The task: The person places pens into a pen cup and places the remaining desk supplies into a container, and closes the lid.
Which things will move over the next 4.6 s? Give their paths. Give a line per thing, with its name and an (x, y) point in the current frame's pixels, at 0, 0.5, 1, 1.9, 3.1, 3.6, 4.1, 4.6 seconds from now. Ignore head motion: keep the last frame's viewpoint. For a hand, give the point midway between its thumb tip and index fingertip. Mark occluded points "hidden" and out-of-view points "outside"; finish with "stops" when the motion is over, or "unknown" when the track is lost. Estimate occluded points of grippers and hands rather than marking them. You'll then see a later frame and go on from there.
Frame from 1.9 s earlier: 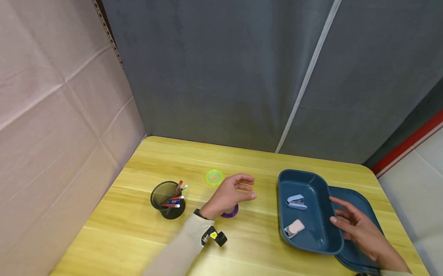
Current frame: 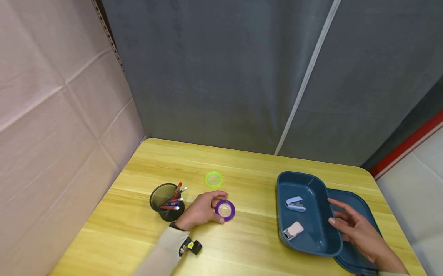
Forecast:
purple tape roll: (225, 210) (227, 212) (228, 211) (230, 202) (251, 192) (270, 194) (285, 197) (298, 200)
left hand: (226, 211) (230, 213) (231, 214) (231, 203) (253, 192) (272, 194) (288, 197) (301, 199)

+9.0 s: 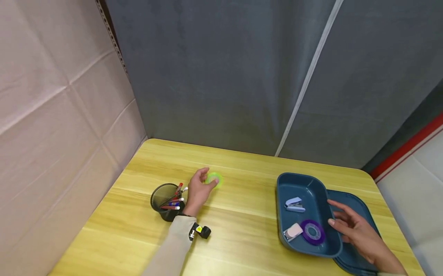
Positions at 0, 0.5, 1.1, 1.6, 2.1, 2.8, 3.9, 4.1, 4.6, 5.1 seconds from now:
green tape roll: (214, 180) (215, 181) (219, 183) (220, 181) (220, 181) (225, 181) (245, 182) (252, 182) (269, 183) (281, 184)
left hand: (213, 175) (213, 181) (216, 182) (219, 182) (218, 181) (222, 180) (241, 180) (249, 179) (266, 179) (279, 180)

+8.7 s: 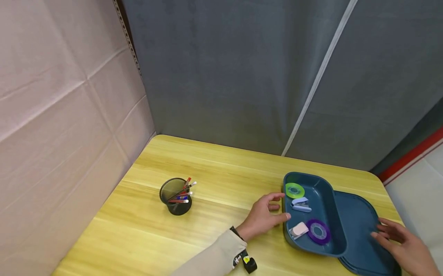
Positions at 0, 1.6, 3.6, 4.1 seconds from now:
dark blue container lid: (362, 233) (361, 232) (367, 225) (368, 218)
right hand: (379, 230) (396, 245) (399, 214) (397, 206)

